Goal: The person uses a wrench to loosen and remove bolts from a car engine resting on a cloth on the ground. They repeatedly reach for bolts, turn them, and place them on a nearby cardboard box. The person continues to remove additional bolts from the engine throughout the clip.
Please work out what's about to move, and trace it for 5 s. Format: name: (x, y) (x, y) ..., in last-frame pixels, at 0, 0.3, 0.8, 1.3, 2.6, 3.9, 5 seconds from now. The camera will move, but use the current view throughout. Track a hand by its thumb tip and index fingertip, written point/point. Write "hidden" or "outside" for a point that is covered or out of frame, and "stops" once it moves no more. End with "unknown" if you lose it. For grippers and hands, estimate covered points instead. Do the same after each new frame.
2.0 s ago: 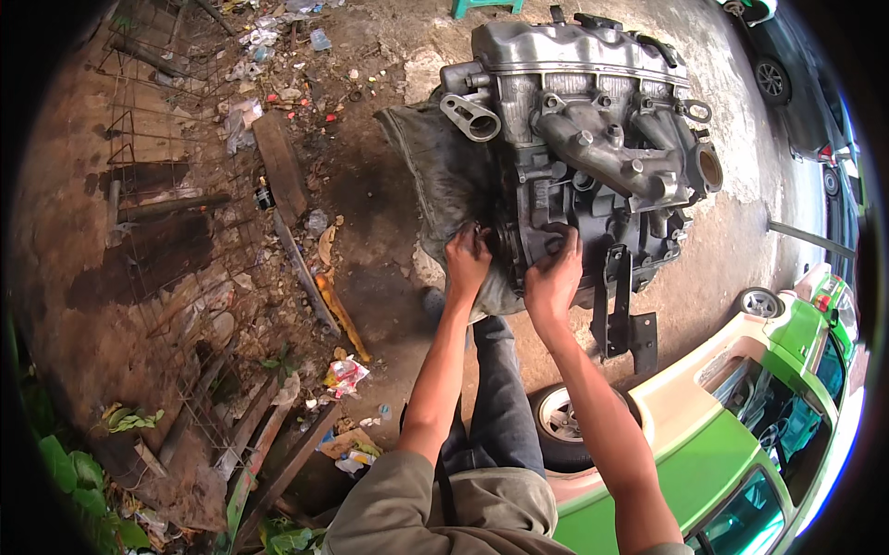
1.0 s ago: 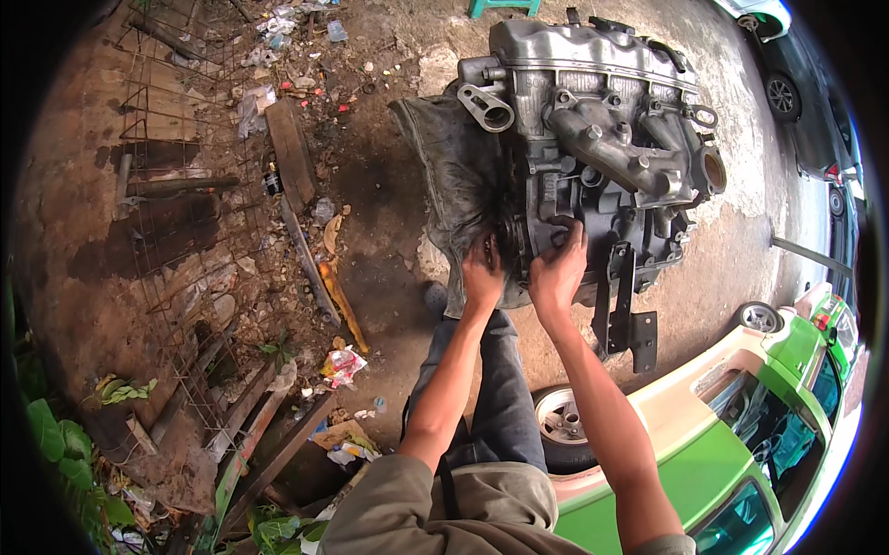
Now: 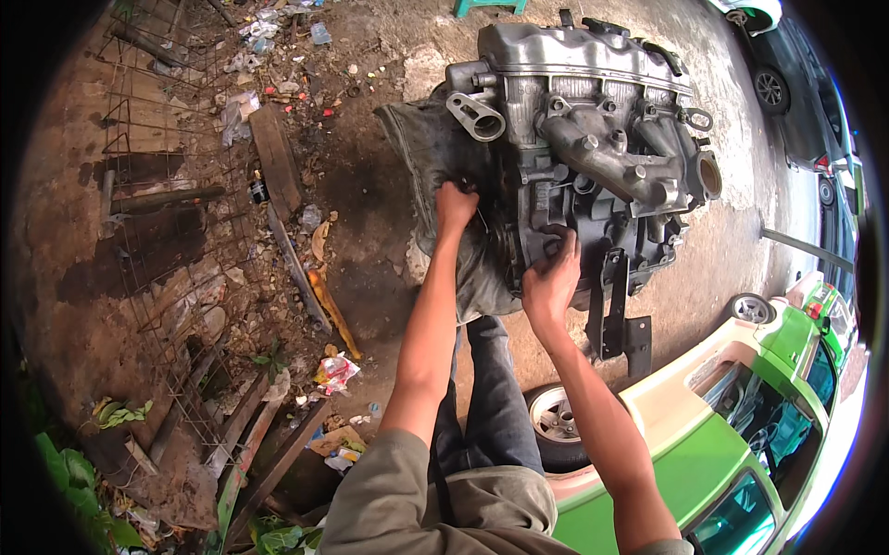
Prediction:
metal wrench: (478, 211) (457, 202) (472, 259) (488, 262) (469, 237) (459, 216) (482, 248)
left hand: (470, 192)/(468, 194) (464, 194)/(456, 199) (476, 250)/(474, 248) (489, 264)/(485, 246) (471, 229)/(468, 222) (459, 203)/(460, 199) (481, 245)/(480, 235)
right hand: (536, 271)/(561, 229) (532, 269)/(558, 228) (532, 265)/(553, 227) (536, 266)/(553, 229) (535, 270)/(551, 230) (525, 267)/(520, 233) (554, 253)/(556, 198)

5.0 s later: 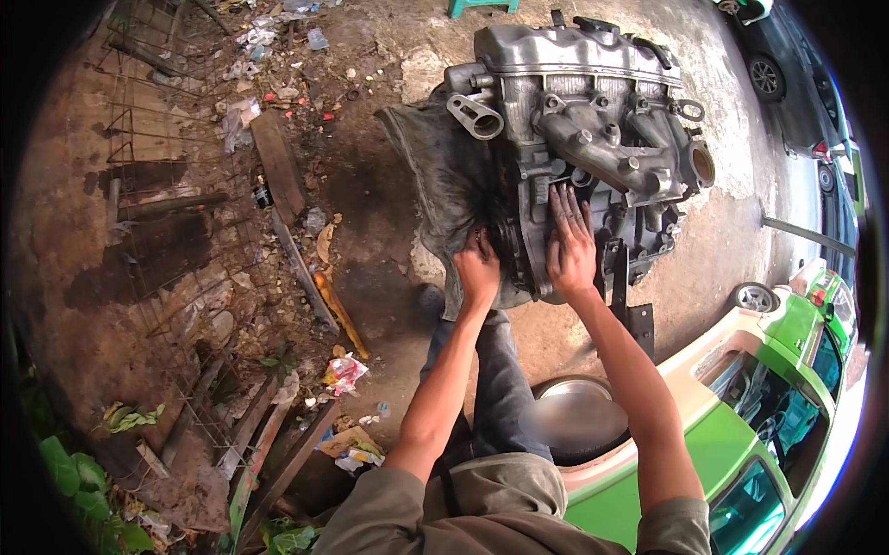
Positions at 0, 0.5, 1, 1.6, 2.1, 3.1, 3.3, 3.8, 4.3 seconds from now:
metal wrench: (485, 239) (470, 184) (471, 238) (484, 244) (489, 244) (461, 226) (470, 249) stops
left hand: (484, 236)/(483, 226) (466, 165)/(458, 171) (473, 229)/(473, 225) (480, 239)/(477, 230) (492, 238)/(488, 230) (465, 218)/(459, 217) (473, 238)/(471, 244) (479, 246)/(476, 248) (475, 246)/(471, 245)

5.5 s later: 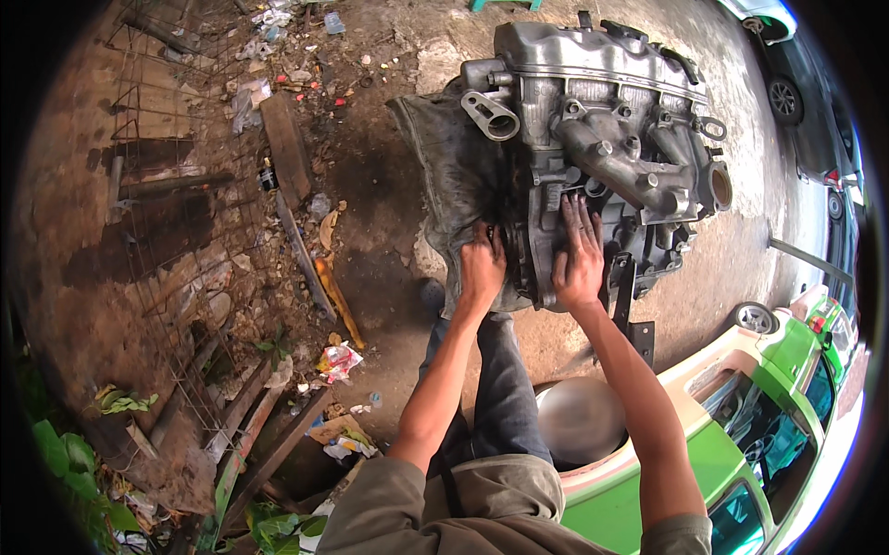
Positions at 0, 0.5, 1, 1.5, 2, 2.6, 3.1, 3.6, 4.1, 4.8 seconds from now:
metal wrench: (490, 233) (484, 207) (468, 209) (469, 201) (485, 221) (484, 226) (484, 201) (473, 225) (478, 244) (486, 250)
left hand: (494, 231)/(489, 224) (479, 187)/(475, 184) (474, 198)/(470, 206) (476, 198)/(472, 194) (489, 222)/(485, 209) (486, 231)/(486, 221) (479, 193)/(478, 189) (475, 222)/(475, 215) (482, 246)/(480, 238) (492, 243)/(486, 239)

